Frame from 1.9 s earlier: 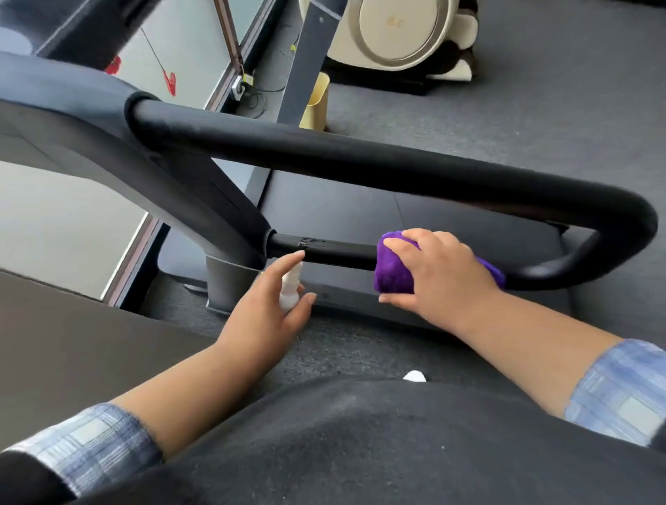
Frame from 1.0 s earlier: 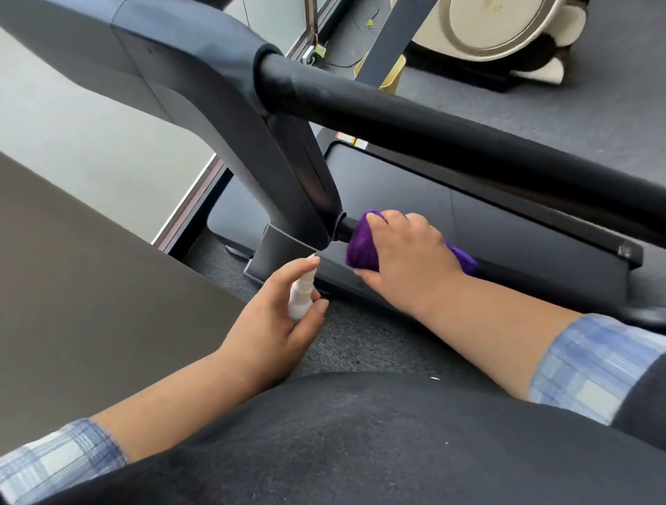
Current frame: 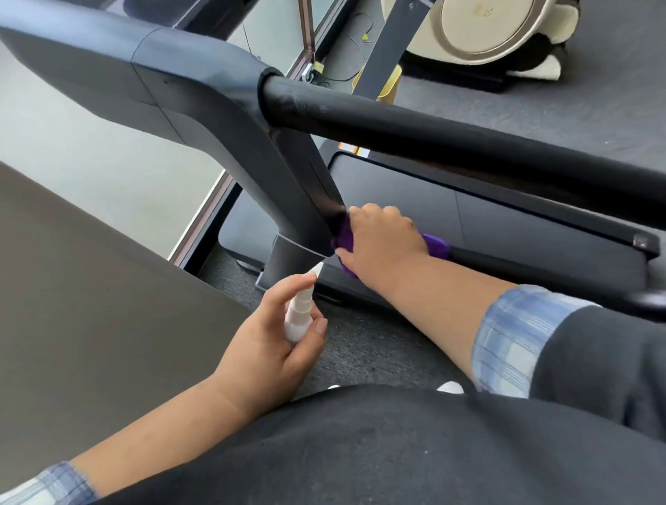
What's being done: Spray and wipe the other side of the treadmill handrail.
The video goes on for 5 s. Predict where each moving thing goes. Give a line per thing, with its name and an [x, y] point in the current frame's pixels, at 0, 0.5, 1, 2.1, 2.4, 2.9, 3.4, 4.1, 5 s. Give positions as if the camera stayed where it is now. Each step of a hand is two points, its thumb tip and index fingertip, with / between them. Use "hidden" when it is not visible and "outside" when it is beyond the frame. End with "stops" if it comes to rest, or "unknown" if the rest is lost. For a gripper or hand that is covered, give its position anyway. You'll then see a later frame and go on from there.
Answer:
small white spray bottle: [298, 322] [418, 312] [485, 313] [470, 318] [469, 322] [439, 323] [370, 331] [356, 335] [446, 338]
purple cloth: [348, 237] [466, 267] [548, 265] [587, 275] [581, 303] [488, 290] [465, 271] [419, 264] [555, 288]
left hand: [321, 321]/[317, 275] [438, 321]/[458, 274] [501, 325]/[532, 283] [489, 333]/[514, 279] [490, 337]/[507, 280] [460, 333]/[473, 279] [395, 331]/[398, 281] [382, 338]/[384, 286] [468, 358]/[496, 301]
right hand: [334, 247]/[356, 226] [459, 270]/[468, 249] [550, 285]/[551, 261] [606, 292]/[607, 287] [579, 277]/[588, 294] [474, 277]/[480, 246] [452, 304]/[465, 234] [412, 285]/[422, 225] [545, 317]/[567, 265]

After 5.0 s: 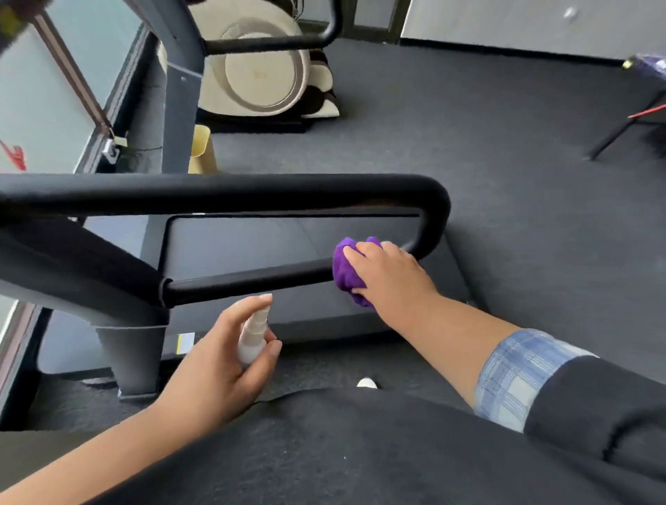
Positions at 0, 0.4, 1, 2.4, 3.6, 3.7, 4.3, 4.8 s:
small white spray bottle: [251, 345] [279, 313] [216, 324] [323, 285] [518, 158] [504, 154] [444, 116] outside
purple cloth: [350, 268] [357, 236] [319, 275] [376, 261] [538, 168] [522, 156] [420, 118] outside
left hand: [279, 352]/[274, 298] [306, 319]/[314, 279] [246, 331]/[248, 286] [342, 296]/[367, 249] [526, 150]/[518, 111] [512, 145]/[497, 107] [436, 122]/[433, 77] outside
right hand: [353, 291]/[349, 249] [370, 258]/[362, 210] [310, 265]/[323, 241] [385, 271]/[378, 246] [530, 142]/[523, 123] [514, 130]/[501, 111] [407, 106]/[397, 86] outside

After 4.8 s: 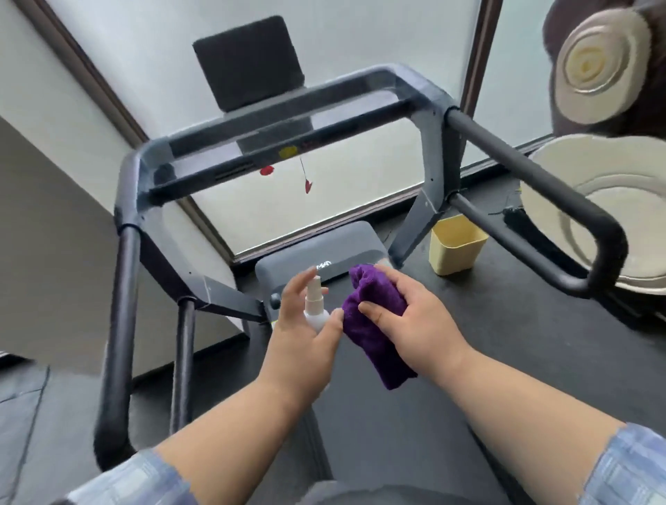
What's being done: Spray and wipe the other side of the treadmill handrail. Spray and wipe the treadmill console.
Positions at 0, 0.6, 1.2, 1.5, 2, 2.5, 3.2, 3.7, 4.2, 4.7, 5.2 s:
small white spray bottle: [316, 317] [267, 220] [269, 118] [284, 101] [277, 118] [258, 117] [220, 144] [184, 158] [167, 162] [164, 164] [160, 161]
purple cloth: [376, 325] [309, 220] [294, 119] [302, 89] [300, 107] [265, 114] [227, 133] [213, 144] [186, 150] [164, 168] [168, 169]
left hand: [343, 311]/[322, 269] [292, 219]/[271, 178] [285, 121]/[278, 94] [296, 97]/[286, 84] [288, 115]/[274, 108] [269, 120]/[251, 98] [230, 143]/[208, 125] [195, 155]/[172, 137] [181, 155]/[156, 141] [177, 158]/[152, 141] [173, 156]/[149, 137]
right hand: [358, 305]/[370, 264] [298, 218]/[295, 183] [281, 120]/[289, 99] [296, 102]/[297, 74] [303, 116]/[292, 113] [258, 131]/[247, 135] [222, 156]/[208, 144] [212, 171]/[204, 155] [188, 176]/[180, 164] [166, 192]/[145, 172] [170, 189]/[153, 167]

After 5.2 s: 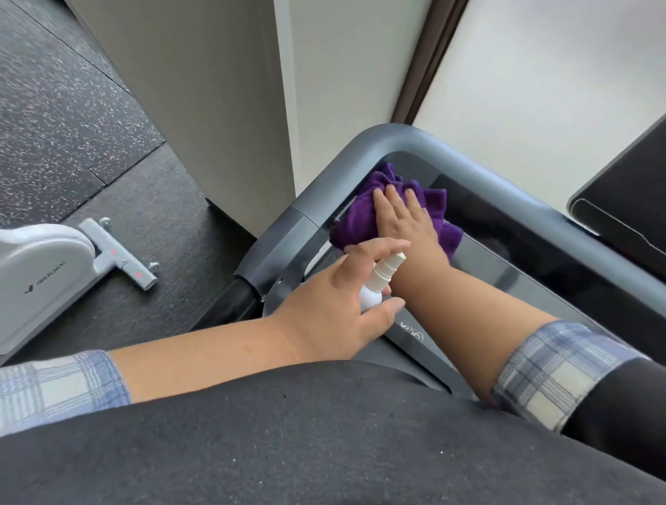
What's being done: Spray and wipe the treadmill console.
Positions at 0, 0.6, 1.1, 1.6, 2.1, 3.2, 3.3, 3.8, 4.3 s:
small white spray bottle: [370, 296] [434, 325] [567, 405] [570, 428] outside outside outside outside outside
purple cloth: [391, 212] [434, 229] [606, 331] [547, 304] outside outside outside outside outside
left hand: [400, 301]/[408, 239] [448, 336]/[501, 294] [578, 418]/[660, 392] [590, 444]/[641, 393] outside outside outside outside outside
right hand: [359, 244]/[379, 186] [394, 240]/[404, 207] [560, 340]/[562, 301] [485, 320]/[509, 279] outside outside outside outside outside

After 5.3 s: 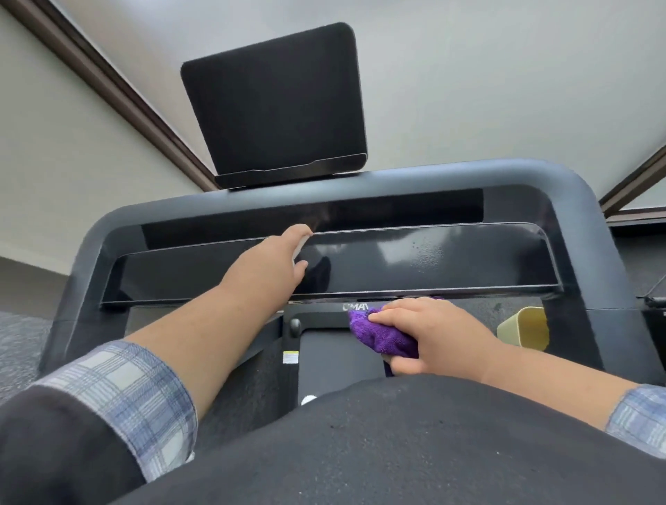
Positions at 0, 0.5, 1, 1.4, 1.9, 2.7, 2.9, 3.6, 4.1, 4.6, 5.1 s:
small white spray bottle: [299, 248] [198, 260] [135, 266] [122, 275] [123, 270] [113, 345] [96, 367] [60, 399] [43, 402] [41, 391] [44, 381]
purple cloth: [383, 333] [336, 340] [271, 342] [191, 336] [156, 336] [257, 265] [200, 263] [140, 270] [143, 273] [139, 271] [144, 282]
left hand: [303, 257]/[305, 228] [204, 268]/[194, 236] [139, 275]/[135, 248] [122, 283]/[123, 261] [127, 280]/[124, 250] [137, 343]/[110, 305] [122, 365]/[102, 325] [84, 394]/[65, 355] [70, 395]/[40, 362] [65, 385]/[39, 349] [72, 375]/[46, 337]
right hand: [389, 358]/[371, 323] [342, 363]/[325, 326] [273, 364]/[264, 327] [183, 353]/[188, 317] [141, 353]/[155, 316] [210, 285]/[256, 242] [149, 292]/[192, 242] [114, 323]/[128, 257] [123, 321]/[133, 258] [118, 315]/[133, 258] [146, 328]/[136, 275]

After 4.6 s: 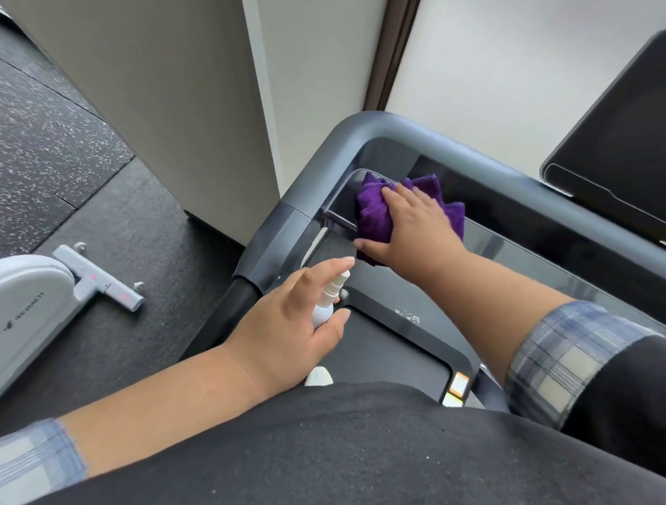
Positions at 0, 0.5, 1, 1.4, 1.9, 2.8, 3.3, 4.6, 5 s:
small white spray bottle: [323, 311] [341, 307] [368, 306] [485, 333] [655, 409] outside outside outside [551, 402]
purple cloth: [402, 208] [400, 224] [381, 205] [486, 251] outside outside outside outside [583, 302]
left hand: [347, 319]/[349, 261] [365, 315]/[380, 258] [383, 316]/[411, 264] [493, 348]/[545, 311] [654, 430]/outside outside outside outside [562, 402]/[598, 347]
right hand: [353, 241]/[388, 184] [380, 277]/[383, 205] [344, 251]/[356, 190] [444, 275]/[466, 225] [641, 366]/[656, 327] outside outside [614, 391]/[646, 310] [520, 340]/[558, 263]

